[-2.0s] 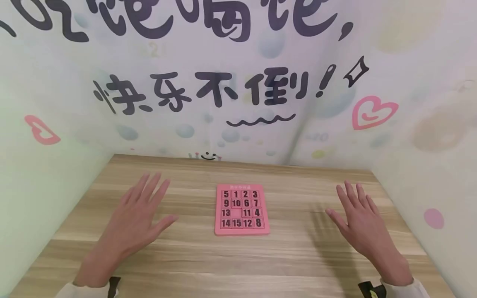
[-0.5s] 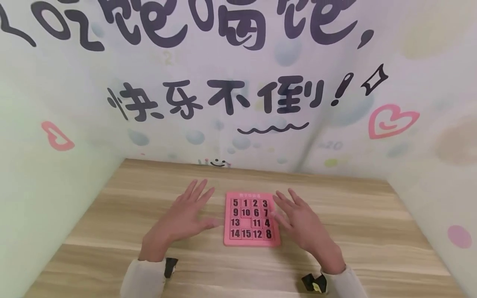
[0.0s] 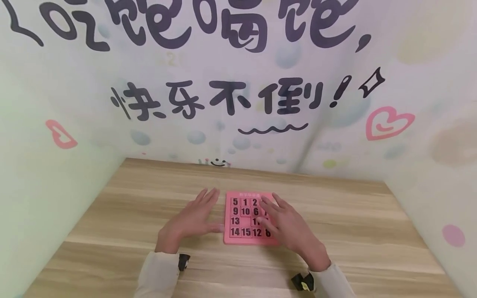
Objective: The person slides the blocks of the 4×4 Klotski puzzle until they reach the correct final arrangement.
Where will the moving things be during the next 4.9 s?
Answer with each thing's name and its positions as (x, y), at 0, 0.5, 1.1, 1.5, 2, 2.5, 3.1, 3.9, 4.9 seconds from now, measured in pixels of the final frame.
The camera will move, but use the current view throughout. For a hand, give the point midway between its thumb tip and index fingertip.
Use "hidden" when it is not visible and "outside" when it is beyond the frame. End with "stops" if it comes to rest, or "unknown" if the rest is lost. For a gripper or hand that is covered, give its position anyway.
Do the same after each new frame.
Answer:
left hand: (222, 208) (229, 215) (230, 219) (230, 219) unknown
right hand: (259, 211) (258, 210) (247, 214) (242, 219) (242, 220) (242, 222) (241, 220) (243, 227) (255, 215)

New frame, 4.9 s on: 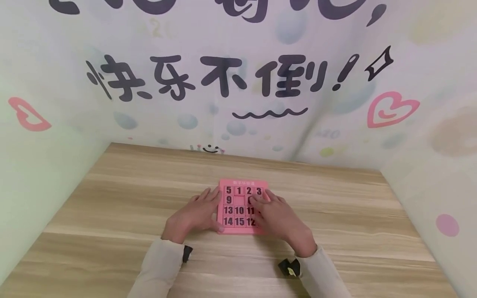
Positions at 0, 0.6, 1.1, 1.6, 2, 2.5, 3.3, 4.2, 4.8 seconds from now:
pink number 6 tile: (250, 200) (250, 200) (247, 200) (243, 200) (240, 200) stops
right hand: (250, 206) (247, 210) (244, 210) (242, 211) (238, 211) (242, 208) (256, 204) (256, 208) (252, 208)

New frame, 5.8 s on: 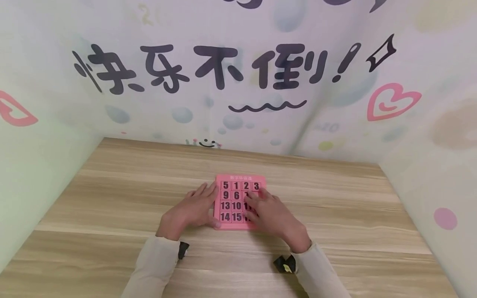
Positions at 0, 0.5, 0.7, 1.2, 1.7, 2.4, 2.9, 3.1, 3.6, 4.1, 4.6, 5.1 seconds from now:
pink number 4 tile: (258, 206) (258, 206) (258, 206) (258, 205) (258, 203) (257, 197) stops
pink number 8 tile: (259, 217) (259, 217) (259, 217) (259, 217) (259, 217) (259, 217) (259, 217) (259, 217) (260, 218) (260, 216) (259, 208) (259, 207)
right hand: (242, 205) (257, 214) (257, 216) (258, 215) (257, 214) (256, 207) (256, 205) (256, 213) (255, 225) (255, 225) (257, 219) (257, 219)

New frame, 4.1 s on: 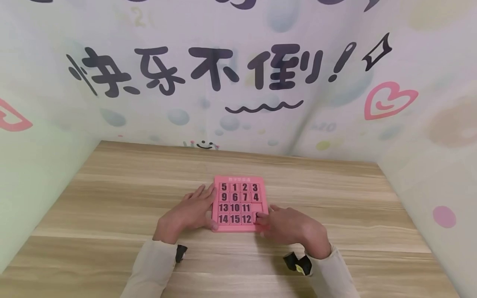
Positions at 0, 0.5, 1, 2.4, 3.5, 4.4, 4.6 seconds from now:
pink number 8 tile: (258, 217) (257, 209) stops
right hand: (254, 226) (255, 220) (255, 221) (245, 234) (249, 231) stops

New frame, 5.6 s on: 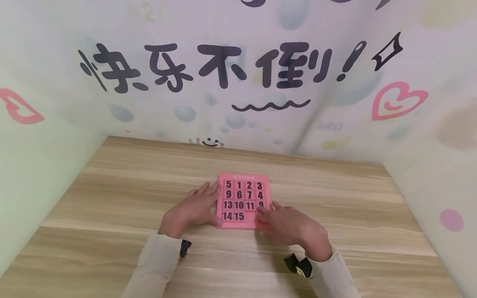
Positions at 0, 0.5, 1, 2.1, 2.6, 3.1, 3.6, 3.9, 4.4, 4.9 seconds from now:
pink number 15 tile: (239, 217) (239, 217) (239, 217) (240, 216) (243, 216) (245, 216) (250, 216) (250, 216) hidden hidden
right hand: (256, 224) (248, 222) (240, 228) (240, 230) (243, 230) (244, 230) (249, 229) (249, 227) (235, 223) (225, 229)

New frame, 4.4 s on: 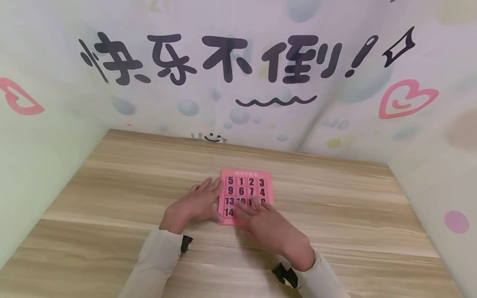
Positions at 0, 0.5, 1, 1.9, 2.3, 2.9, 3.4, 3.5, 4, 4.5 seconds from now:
pink number 14 tile: (229, 213) (229, 213) (231, 213) (238, 213) (239, 213) (241, 213) (240, 213) (240, 213) (240, 214) hidden
right hand: (237, 220) (227, 227) (229, 228) (237, 228) (237, 227) (239, 227) (240, 227) (240, 227) (238, 220) (230, 217)

